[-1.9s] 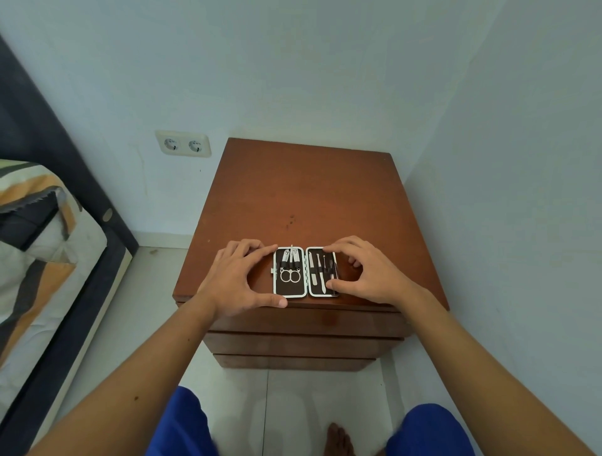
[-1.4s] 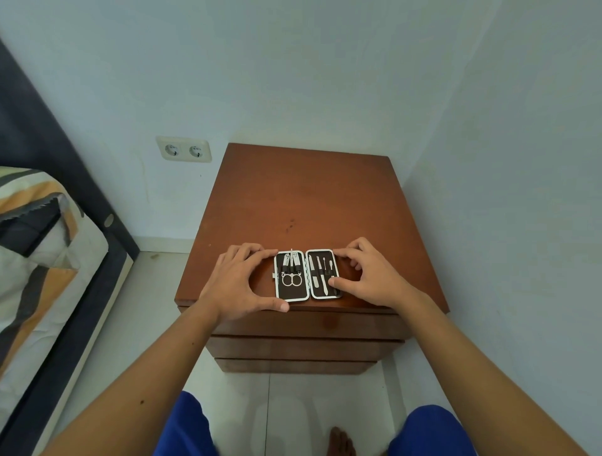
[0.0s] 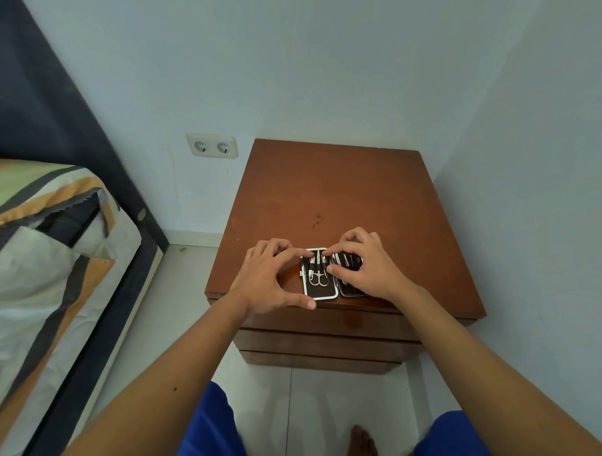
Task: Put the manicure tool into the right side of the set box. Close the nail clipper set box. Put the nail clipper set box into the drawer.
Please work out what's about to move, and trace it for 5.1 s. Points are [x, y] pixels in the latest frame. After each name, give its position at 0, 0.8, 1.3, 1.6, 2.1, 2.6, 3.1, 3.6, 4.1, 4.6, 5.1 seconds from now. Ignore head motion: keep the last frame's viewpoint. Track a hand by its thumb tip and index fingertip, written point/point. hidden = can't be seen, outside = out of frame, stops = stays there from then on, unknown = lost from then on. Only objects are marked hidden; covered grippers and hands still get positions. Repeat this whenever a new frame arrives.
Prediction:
small metal manicure tool: hidden [360, 264] [346, 247] hidden hidden hidden hidden hidden hidden hidden hidden
brown checkered nail clipper set box: [331, 274] [336, 271] [336, 274] [329, 285] [331, 284] [332, 271] [334, 258] stops
brown wooden drawer: [334, 322] [334, 322] [334, 322] [334, 322] [334, 322] [334, 322] [334, 322] [334, 322] [334, 322] [334, 322] [338, 335]
left hand: [317, 301]/[310, 251] [320, 303]/[303, 246] [304, 288]/[299, 273] [304, 290]/[298, 280] [303, 289]/[298, 281] [314, 282]/[309, 250] [322, 269]/[316, 241] [319, 271]/[312, 238] [278, 292]/[246, 262] [253, 297]/[224, 279] [243, 330]/[212, 299]
right hand: [329, 266]/[325, 253] [363, 269]/[361, 254] [353, 248]/[343, 238] [333, 278]/[329, 261] [327, 303]/[328, 268] [333, 285]/[338, 251] [337, 272]/[343, 241] [340, 277]/[348, 240] [399, 314]/[412, 286] [442, 324]/[475, 302] [453, 352]/[481, 329]

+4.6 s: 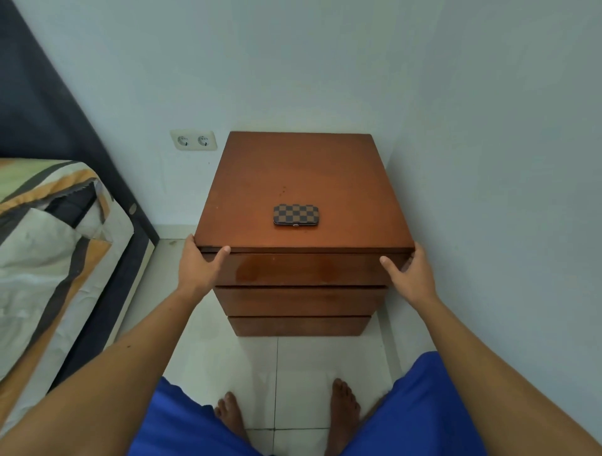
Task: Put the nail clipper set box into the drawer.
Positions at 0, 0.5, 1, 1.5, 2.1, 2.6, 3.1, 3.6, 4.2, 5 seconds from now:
brown checkered nail clipper set box: [296, 215] [296, 215] [296, 215] [296, 215] [296, 215] [295, 214] [296, 223] [296, 274] [289, 289] [288, 288]
brown wooden drawer: [303, 269] [304, 279] [304, 298] [304, 308] [298, 306] stops
left hand: [231, 247]/[206, 237] [223, 270]/[197, 251] [207, 309]/[182, 286] [204, 317]/[180, 295] [257, 238]/[240, 210] [272, 223]/[259, 197] stops
right hand: [379, 255]/[409, 242] [388, 276]/[413, 260] [403, 313]/[427, 291] [406, 322]/[431, 300] [333, 240]/[352, 210] [297, 227]/[308, 197] [294, 236]/[303, 212] [296, 296]/[300, 261] [292, 310]/[291, 280] [291, 306]/[294, 278]

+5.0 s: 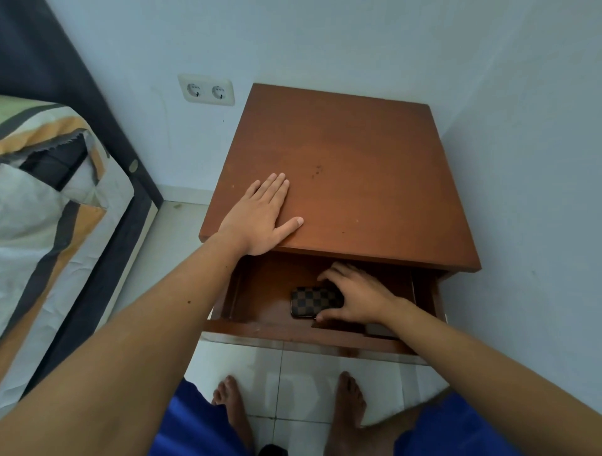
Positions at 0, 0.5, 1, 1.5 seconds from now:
brown wooden drawer: [325, 324] [325, 324] [331, 314] [329, 284]
right hand: [316, 319]/[319, 280] [344, 345]/[347, 253] [342, 325]/[356, 243] [347, 279]/[356, 249]

